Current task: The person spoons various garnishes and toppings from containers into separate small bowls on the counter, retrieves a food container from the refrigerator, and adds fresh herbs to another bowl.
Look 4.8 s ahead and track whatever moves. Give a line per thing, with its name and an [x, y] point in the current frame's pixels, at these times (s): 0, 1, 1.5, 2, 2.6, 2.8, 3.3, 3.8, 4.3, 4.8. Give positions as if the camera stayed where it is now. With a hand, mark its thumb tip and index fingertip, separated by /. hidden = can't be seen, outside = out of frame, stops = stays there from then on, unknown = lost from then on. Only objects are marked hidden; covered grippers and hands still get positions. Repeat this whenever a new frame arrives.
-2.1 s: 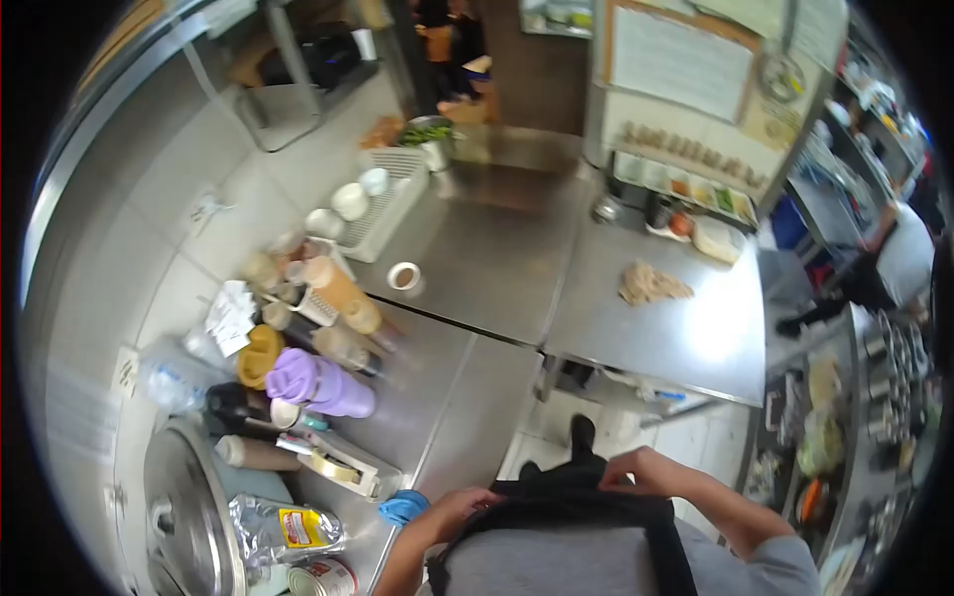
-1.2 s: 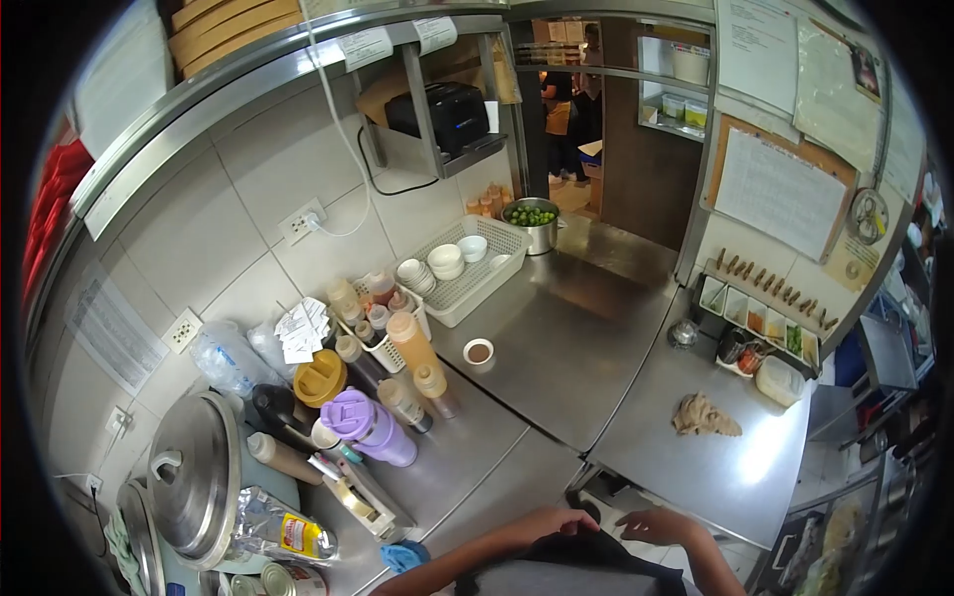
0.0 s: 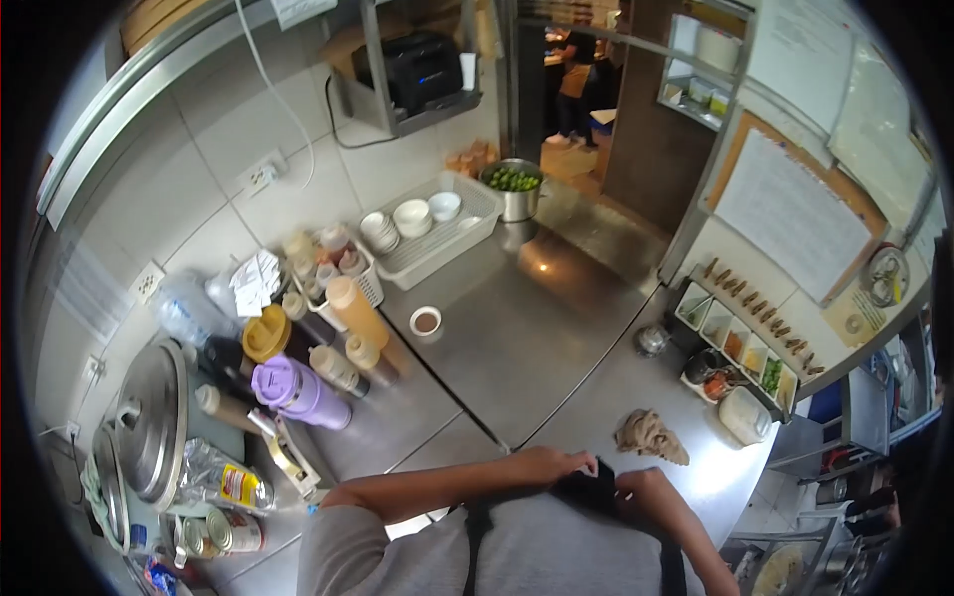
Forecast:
white rectangular tub for chopped green herbs: [693, 307] [693, 307] [693, 304] [690, 300] [567, 365] [552, 366] [529, 370] [543, 342] [532, 354] [515, 371]
larger white bowl: [413, 213] [413, 213] [412, 214] [529, 297] [540, 324] [545, 334] [556, 361] stops
metal spoon: hidden [696, 305] [696, 305] [701, 293] [567, 338] [555, 355] [530, 353] [538, 324] [539, 345] [543, 380]
left hand: [571, 479]/[585, 468] [421, 229]/[416, 214] [412, 222]/[407, 217] [529, 317]/[528, 310] [534, 382]/[549, 314] [518, 397]/[533, 330] [513, 388]/[526, 334] [525, 361]/[541, 313] [535, 376]/[521, 326] [508, 394]/[487, 345]
right hand: [612, 505]/[613, 499] [636, 391]/[637, 374] [678, 324]/[682, 323] [674, 328]/[682, 322] [581, 417]/[578, 406] [568, 422]/[564, 410] [551, 418]/[542, 408] [565, 388]/[559, 373] [535, 346]/[539, 337] [566, 389]/[555, 379]

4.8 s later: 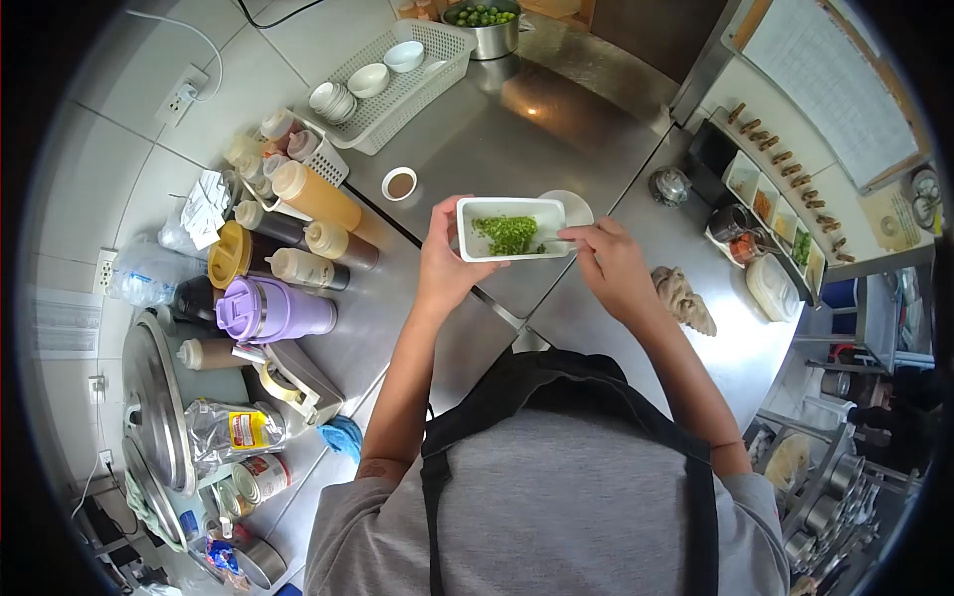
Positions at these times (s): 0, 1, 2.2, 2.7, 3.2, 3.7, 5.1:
white rectangular tub for chopped green herbs: [511, 229] [459, 241] [468, 247] [468, 247] [468, 247] [576, 247] [636, 255]
larger white bowl: [566, 213] [566, 213] [542, 164] [539, 149] stops
small white bowl: hidden hidden [410, 55] [600, 256] [609, 261] stops
metal spoon: [549, 238] [531, 220] [546, 157] [641, 227] [685, 259] [586, 244] hidden
left hand: [506, 260]/[470, 201] [472, 272]/[429, 238] [393, 62]/[387, 67] [586, 255]/[579, 246] [468, 288]/[435, 229] [548, 252]/[564, 214] [618, 252]/[661, 243]
right hand: [580, 250]/[565, 238] [569, 229]/[555, 219] [568, 168]/[573, 162] [648, 240]/[651, 236] [692, 275]/[690, 274] [624, 255]/[615, 246] [637, 268]/[635, 255]

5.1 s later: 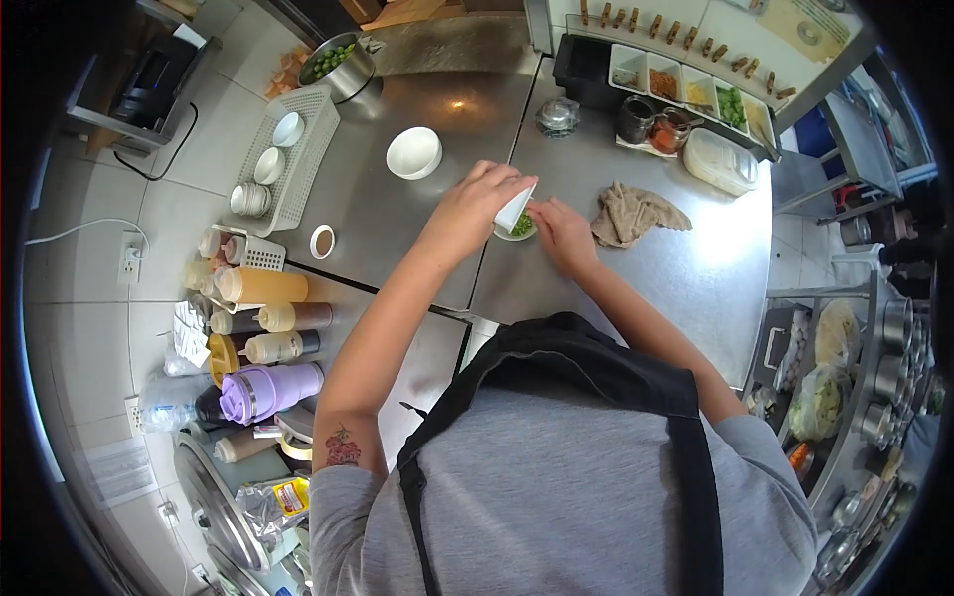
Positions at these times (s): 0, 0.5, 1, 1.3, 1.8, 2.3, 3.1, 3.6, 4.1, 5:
white rectangular tub for chopped green herbs: [514, 206] [510, 200] [489, 196] [489, 197] [477, 195] [475, 207] [480, 200] [463, 213] [523, 123] [587, 59]
metal spoon: hidden hidden [512, 201] [512, 201] [496, 199] [508, 194] [482, 198] [462, 202] [528, 118] [585, 66]
left hand: [496, 212]/[532, 180] [486, 206]/[527, 175] [473, 209]/[502, 170] [469, 207]/[492, 168] [458, 214]/[477, 165] [468, 217]/[482, 181] [463, 210]/[488, 178] [447, 249]/[426, 188] [462, 228]/[429, 180] [504, 221]/[499, 203]
right hand: [533, 215]/[526, 203] [529, 218]/[519, 205] [532, 208]/[523, 199] [535, 201]/[527, 196] [519, 204]/[505, 193] [534, 201]/[525, 195] [538, 202]/[530, 194] [495, 191]/[492, 176] [555, 113]/[559, 112] [582, 55]/[609, 73]

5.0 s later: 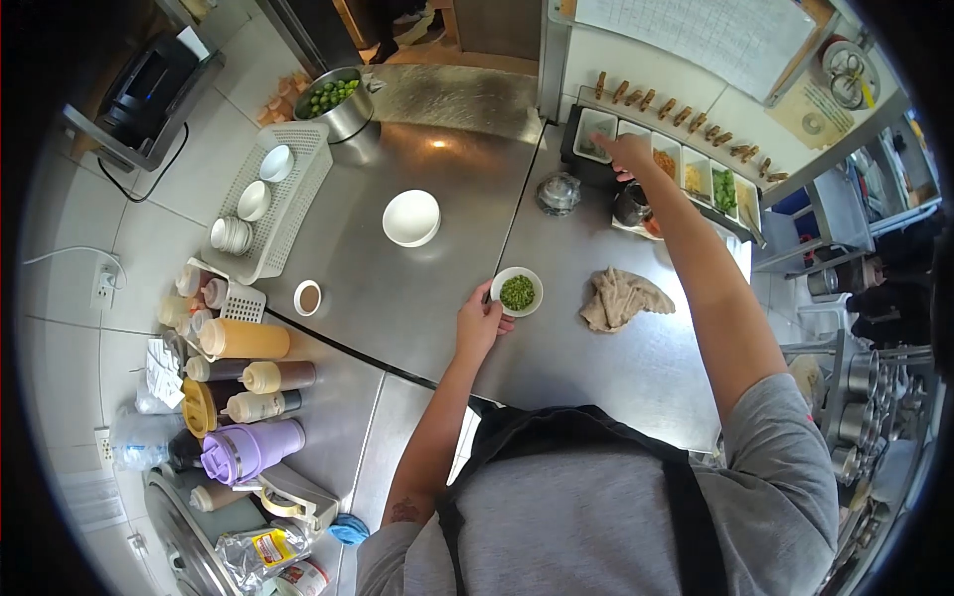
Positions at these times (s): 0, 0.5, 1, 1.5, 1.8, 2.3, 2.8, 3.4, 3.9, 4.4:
white rectangular tub for fried garnish: [634, 139] [634, 139] [632, 141] [605, 135] [562, 172] [547, 299] [538, 294] stops
small white bowl: [516, 292] [554, 232] stops
stack of small white bowls: [231, 235] [231, 235] [231, 235] [227, 239] [225, 242] [224, 241] [237, 235] [239, 229] [275, 214] [270, 221]
metal spoon: hidden hidden hidden [609, 151] [589, 211] [552, 311] [544, 304] stops
crumpled beige cloth: [622, 299] [622, 299] [622, 299] [622, 299] [622, 299] [622, 299] [622, 299] [647, 305] [665, 304] [670, 309]
left hand: [499, 300]/[494, 280] [511, 260]/[500, 236] [255, 217]/[250, 209] [236, 206]/[222, 197] [228, 252]/[225, 253] [249, 215]/[238, 201] [250, 241]/[230, 223] [257, 233]/[236, 221] [285, 197]/[269, 195] [257, 233]/[251, 236]
right hand: [593, 134]/[614, 152] [633, 173]/[629, 158] [642, 169]/[645, 163] [613, 188]/[603, 171] [578, 234]/[564, 217] [565, 349]/[548, 338] [617, 295]/[621, 272] [664, 317]/[662, 306] [680, 317]/[681, 307] [594, 297]/[604, 289]

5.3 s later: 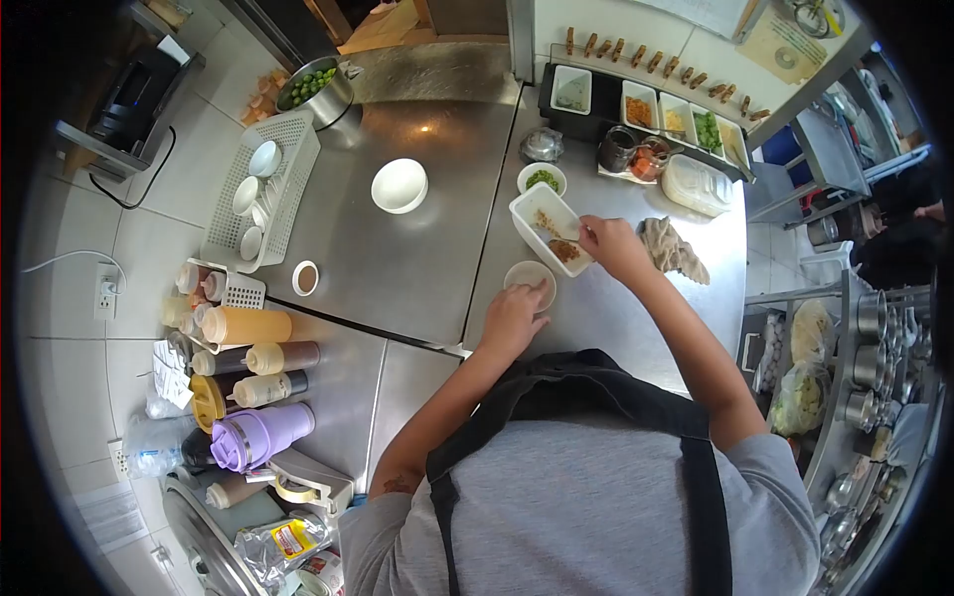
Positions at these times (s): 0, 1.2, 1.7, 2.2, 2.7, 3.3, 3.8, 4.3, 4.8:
white rectangular tub for fried garnish: [552, 229] [495, 269] [499, 276] [512, 286] [524, 287] [538, 286] [535, 289] [517, 273] [587, 156]
metal spoon: [566, 241] [495, 269] [517, 260] [528, 270] [548, 272] hidden hidden hidden [598, 151]
left hand: [541, 321]/[539, 282] [491, 300]/[465, 247] [490, 292]/[476, 253] [503, 297]/[509, 259] [509, 293]/[540, 265] [517, 289]/[552, 265] [509, 291]/[545, 267] [500, 286]/[520, 244] [508, 300]/[489, 251]
right hand: [580, 234]/[583, 231] [540, 284]/[515, 269] [558, 271]/[536, 257] [557, 279]/[536, 269] [564, 284]/[541, 274] [573, 290]/[553, 276] [579, 297]/[559, 280] [575, 273]/[556, 250] [628, 160]/[622, 153]

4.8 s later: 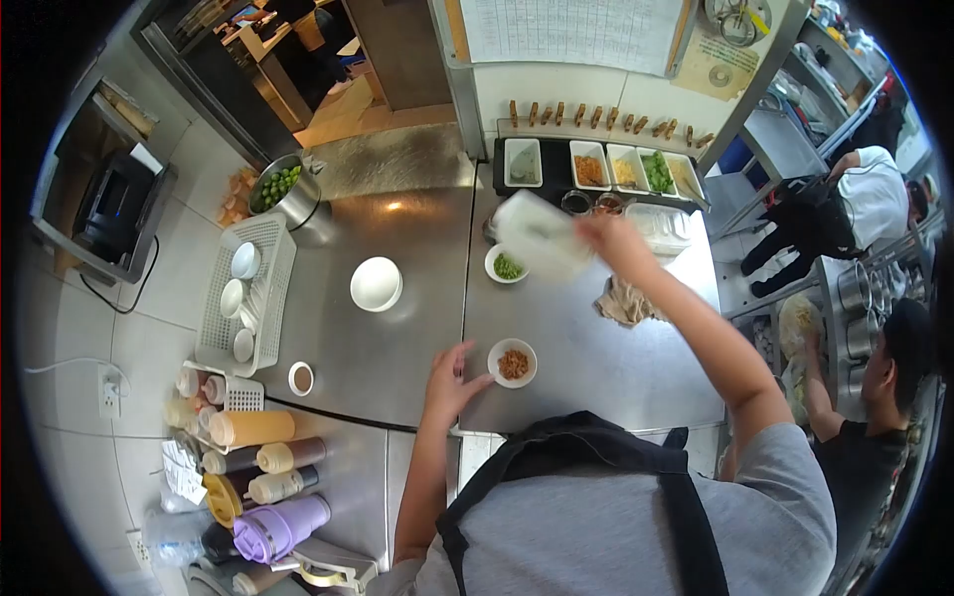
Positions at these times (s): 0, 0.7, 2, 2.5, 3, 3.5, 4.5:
white rectangular tub for fried garnish: [543, 235] [556, 163] stops
white rectangular tub of orange-brown crumbs: [589, 165] [589, 165] [550, 213] [466, 338] [467, 352] [461, 340] [455, 339]
small white bowl: [513, 362] [544, 296] [547, 282] stops
metal spoon: hidden hidden [544, 198] [467, 359] [508, 346] [456, 343] [450, 344]
left hand: [493, 380]/[468, 337] [531, 316]/[524, 300] [517, 354]/[485, 301] [472, 381]/[446, 320] [474, 385]/[438, 334] [471, 378]/[436, 327] [464, 375]/[433, 326]
right hand: [582, 231]/[576, 224] [573, 152]/[584, 161] [600, 269]/[584, 257] [486, 372]/[467, 351] [520, 340]/[516, 326] [491, 335]/[479, 333] [476, 333]/[465, 330]

